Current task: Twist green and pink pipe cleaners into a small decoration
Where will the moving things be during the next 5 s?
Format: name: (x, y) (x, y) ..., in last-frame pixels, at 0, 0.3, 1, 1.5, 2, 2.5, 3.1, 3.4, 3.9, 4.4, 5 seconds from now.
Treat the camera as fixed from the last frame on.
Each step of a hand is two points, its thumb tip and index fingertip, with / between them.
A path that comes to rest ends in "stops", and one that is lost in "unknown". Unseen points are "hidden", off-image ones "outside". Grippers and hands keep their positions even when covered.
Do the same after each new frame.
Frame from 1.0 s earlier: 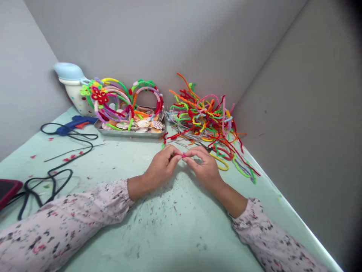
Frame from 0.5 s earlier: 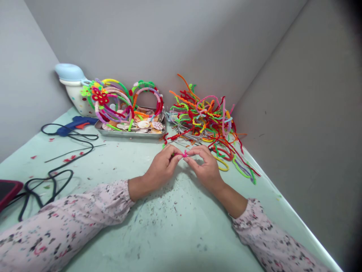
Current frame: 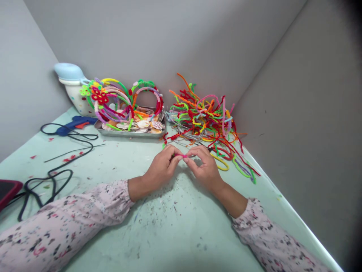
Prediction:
right hand: (186, 159)/(187, 157) (186, 160)/(187, 160) (188, 158)/(187, 163) (188, 158)/(187, 165) (189, 156)/(188, 167) (189, 156)/(189, 162) (189, 156)/(188, 157) (188, 156)/(187, 158) (188, 157)/(186, 158) (190, 155)/(188, 155) (185, 160)/(184, 155)

